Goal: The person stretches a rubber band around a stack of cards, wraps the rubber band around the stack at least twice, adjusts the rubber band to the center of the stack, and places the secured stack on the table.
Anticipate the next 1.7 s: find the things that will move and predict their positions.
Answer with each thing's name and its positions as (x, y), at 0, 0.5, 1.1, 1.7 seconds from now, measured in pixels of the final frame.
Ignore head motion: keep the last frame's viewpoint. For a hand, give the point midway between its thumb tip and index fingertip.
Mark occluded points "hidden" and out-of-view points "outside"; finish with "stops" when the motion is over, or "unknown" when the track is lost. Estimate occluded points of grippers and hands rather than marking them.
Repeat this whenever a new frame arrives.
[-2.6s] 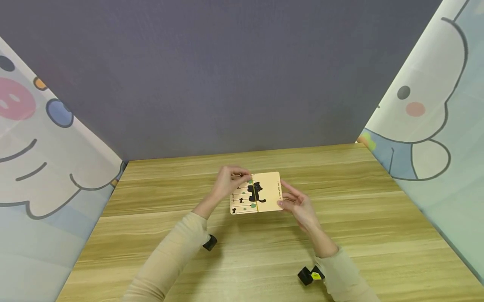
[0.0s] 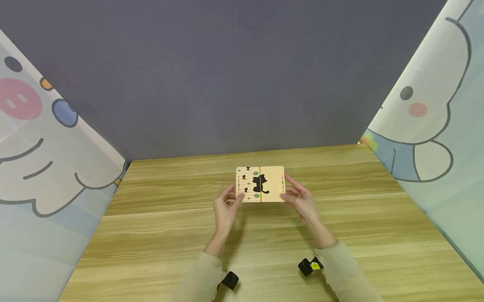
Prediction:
right hand: (284, 188) (279, 184) (274, 183) (273, 184)

